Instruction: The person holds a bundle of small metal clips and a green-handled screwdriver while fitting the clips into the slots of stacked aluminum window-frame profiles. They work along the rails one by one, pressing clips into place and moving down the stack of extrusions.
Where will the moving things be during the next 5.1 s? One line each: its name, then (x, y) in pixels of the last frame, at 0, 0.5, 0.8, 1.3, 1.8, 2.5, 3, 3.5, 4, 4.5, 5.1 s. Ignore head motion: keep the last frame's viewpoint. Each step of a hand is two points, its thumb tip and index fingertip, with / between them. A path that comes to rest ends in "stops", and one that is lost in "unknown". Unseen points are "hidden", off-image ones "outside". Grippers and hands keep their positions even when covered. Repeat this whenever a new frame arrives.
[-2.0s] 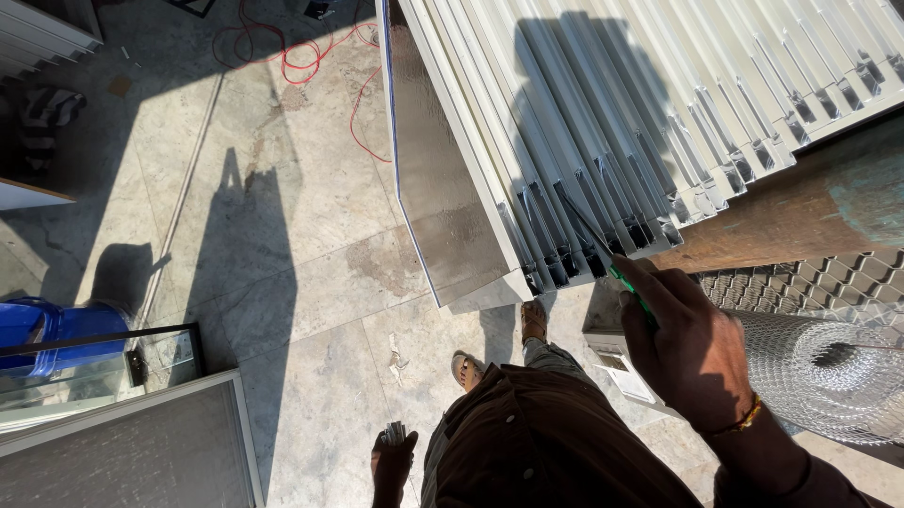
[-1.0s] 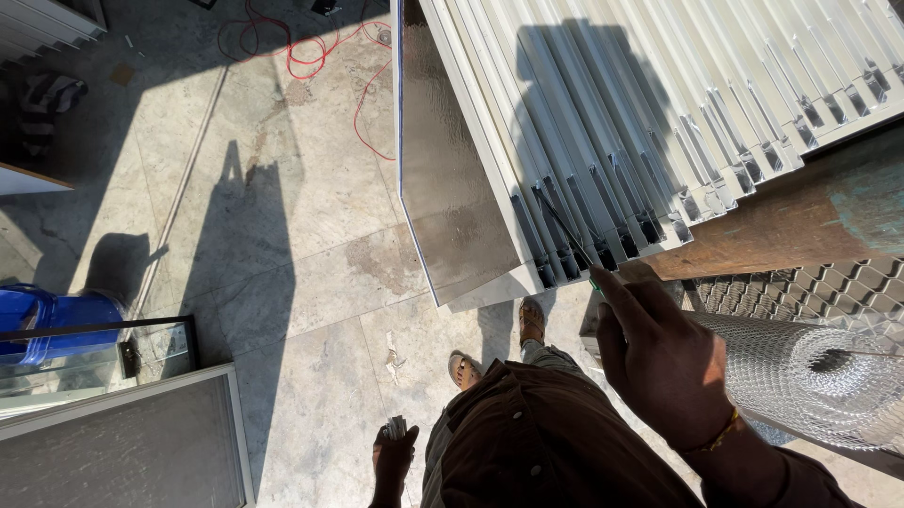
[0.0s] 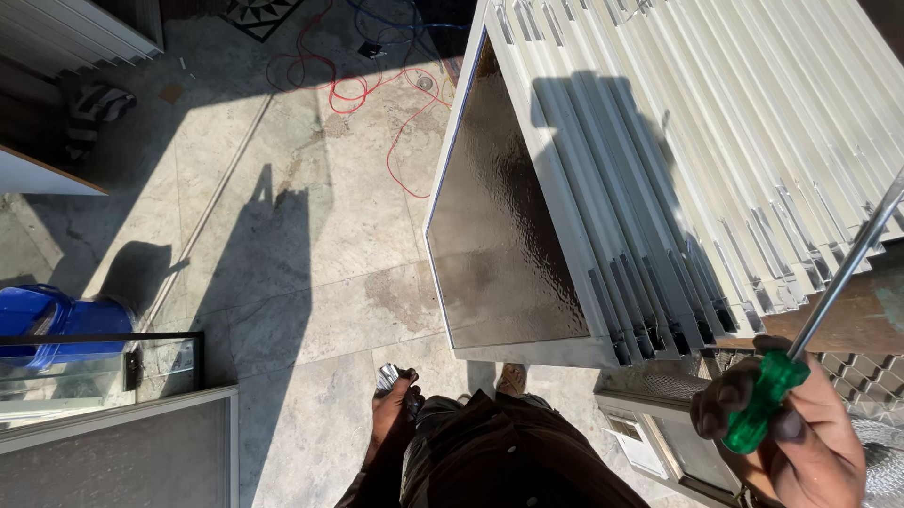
green-handled screwdriver: (798, 346) (377, 204) (240, 128) outside outside outside outside outside outside outside outside
bundle of small metal clips: (390, 380) (304, 217) (207, 146) outside outside outside outside outside outside outside outside
left hand: (420, 359)/(425, 354) (321, 211)/(325, 207) (224, 150)/(243, 141) outside outside outside outside outside outside outside outside
right hand: (782, 416)/(755, 350) (376, 215)/(380, 212) (237, 152)/(252, 143) outside outside outside outside unknown

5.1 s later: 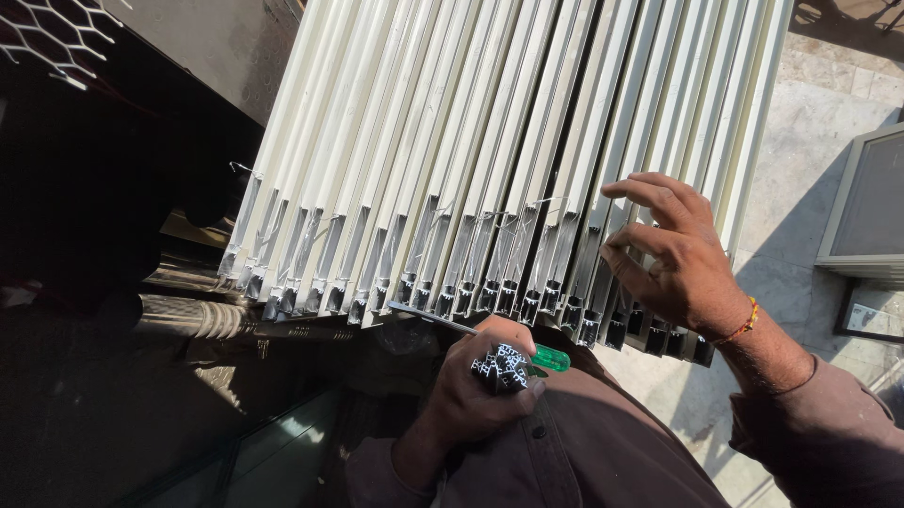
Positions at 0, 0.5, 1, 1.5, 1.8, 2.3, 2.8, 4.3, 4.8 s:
green-handled screwdriver: (484, 336) (482, 328) (484, 326) (473, 323) (472, 324) (458, 317) (459, 309) (425, 288) (318, 162)
bundle of small metal clips: (501, 368) (497, 360) (503, 360) (485, 350) (484, 352) (472, 345) (466, 333) (434, 319) (320, 179)
left hand: (537, 391)/(524, 358) (538, 381)/(521, 355) (540, 377)/(523, 352) (526, 370)/(510, 346) (524, 373)/(508, 352) (512, 367)/(495, 347) (504, 359)/(495, 331) (469, 353)/(463, 316) (381, 199)/(366, 177)
right hand: (613, 251)/(622, 249) (614, 251)/(628, 249) (683, 323)/(678, 306) (595, 220)/(604, 191) (566, 223)/(569, 211) (570, 217)/(574, 211) (577, 196)/(579, 191) (522, 215)/(535, 209) (520, 214)/(531, 212)

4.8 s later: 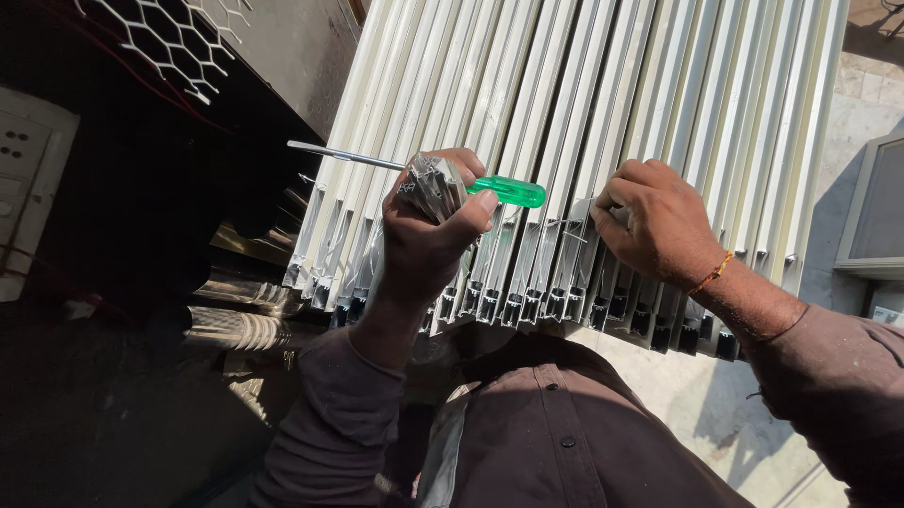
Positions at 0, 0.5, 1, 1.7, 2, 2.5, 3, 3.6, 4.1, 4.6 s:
green-handled screwdriver: (431, 172) (509, 66) (516, 76) stops
bundle of small metal clips: (432, 189) (513, 61) (530, 85) (530, 83) (529, 82) (528, 85) (529, 85) stops
left hand: (493, 208)/(476, 187) (557, 81)/(548, 73) (566, 108)/(556, 92) (564, 109)/(555, 91) (565, 109)/(555, 92) (559, 111)/(554, 89) (561, 113)/(554, 93) stops
right hand: (599, 221)/(610, 219) (714, 315)/(688, 327) (564, 233)/(563, 214) (580, 230)/(595, 178) (575, 225)/(581, 215) (621, 306)/(600, 303) (547, 240)/(545, 218) (552, 223)/(559, 209) (552, 207)/(563, 200) (568, 317)/(552, 296)

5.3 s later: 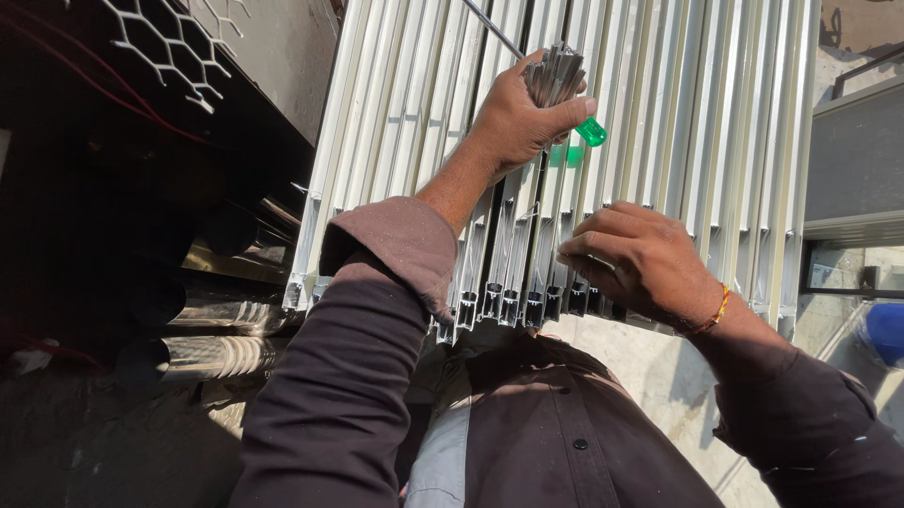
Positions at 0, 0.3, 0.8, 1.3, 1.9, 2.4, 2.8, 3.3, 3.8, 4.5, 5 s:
green-handled screwdriver: (534, 71) (532, 68) (532, 71) (532, 68) (531, 72) (528, 70) (530, 71) (531, 75) (518, 71) (506, 61) (508, 68)
bundle of small metal clips: (554, 78) (552, 76) (552, 75) (553, 75) (552, 77) (553, 77) (552, 75) (553, 78) (529, 64) (508, 53) (520, 57)
left hand: (591, 107)/(576, 85) (591, 106)/(576, 83) (590, 105)/(573, 83) (590, 108)/(575, 85) (588, 107)/(575, 85) (587, 106)/(574, 88) (587, 105)/(576, 81) (590, 108)/(575, 82) (572, 86)/(564, 70) (554, 72)/(548, 63) (563, 79)/(552, 66)
right hand: (571, 254)/(572, 232) (594, 235)/(602, 176) (569, 216)/(577, 208) (577, 214)/(584, 209) (528, 229)/(535, 217) (536, 211)/(549, 203) (497, 385)/(488, 371) (503, 287)/(500, 264) (521, 225)/(527, 169) (507, 208)/(516, 196) (510, 212)/(517, 202)

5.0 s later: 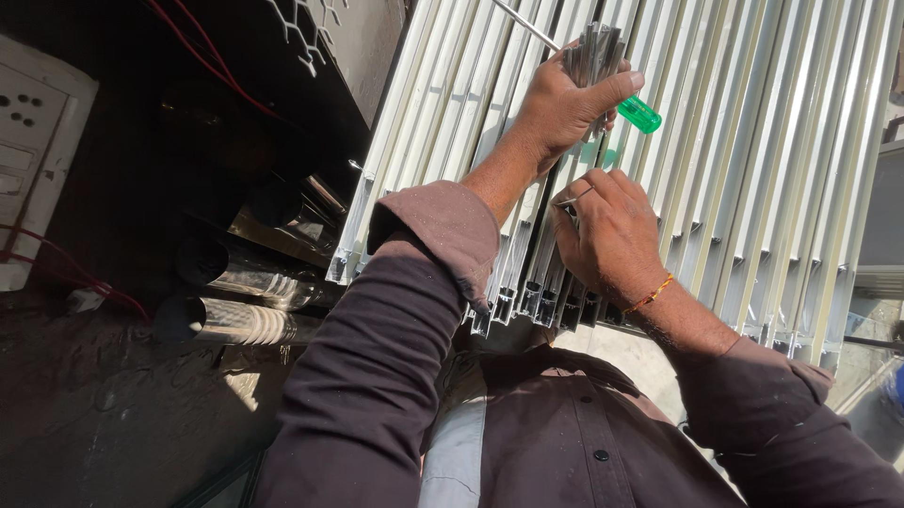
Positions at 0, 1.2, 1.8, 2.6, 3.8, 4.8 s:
green-handled screwdriver: (582, 68) (238, 411) (383, 394) (391, 398) (411, 438) (401, 414)
bundle of small metal clips: (596, 58) (233, 443) (394, 419) (409, 424) (430, 479) (419, 447)
left hand: (638, 82)/(625, 70) (286, 447)/(261, 413) (437, 440)/(421, 409) (452, 445)/(430, 414) (470, 506)/(447, 462) (460, 472)/(438, 432)
right hand: (564, 210)/(573, 201) (460, 253)/(456, 221) (465, 244)/(455, 191) (443, 237)/(454, 235) (424, 243)/(430, 213) (425, 190)/(443, 191)

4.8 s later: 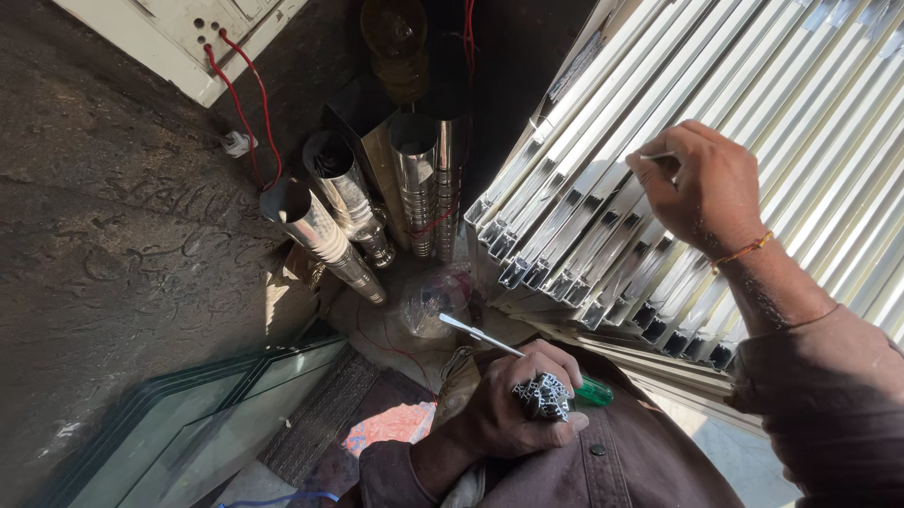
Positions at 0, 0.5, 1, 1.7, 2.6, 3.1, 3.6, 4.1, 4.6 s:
green-handled screwdriver: (531, 360) (550, 412) (524, 374) (510, 363) (496, 356) (498, 353) (498, 358) (510, 375) (558, 457)
bundle of small metal clips: (541, 397) (565, 467) (530, 409) (513, 394) (500, 384) (502, 382) (501, 386) (514, 400) (557, 479)
left hand: (583, 433)/(564, 390) (600, 504)/(580, 453) (573, 432)/(554, 405) (558, 419)/(539, 394) (545, 410)/(527, 378) (546, 405)/(528, 376) (545, 412)/(526, 386) (559, 426)/(541, 397) (607, 498)/(584, 471)
right hand: (623, 167)/(637, 174) (541, 264)/(522, 225) (567, 148)/(585, 122) (559, 171)/(573, 171) (546, 135)/(552, 128) (543, 135)/(546, 139) (533, 137)/(539, 138) (554, 129)/(541, 96) (704, 341)/(678, 305)

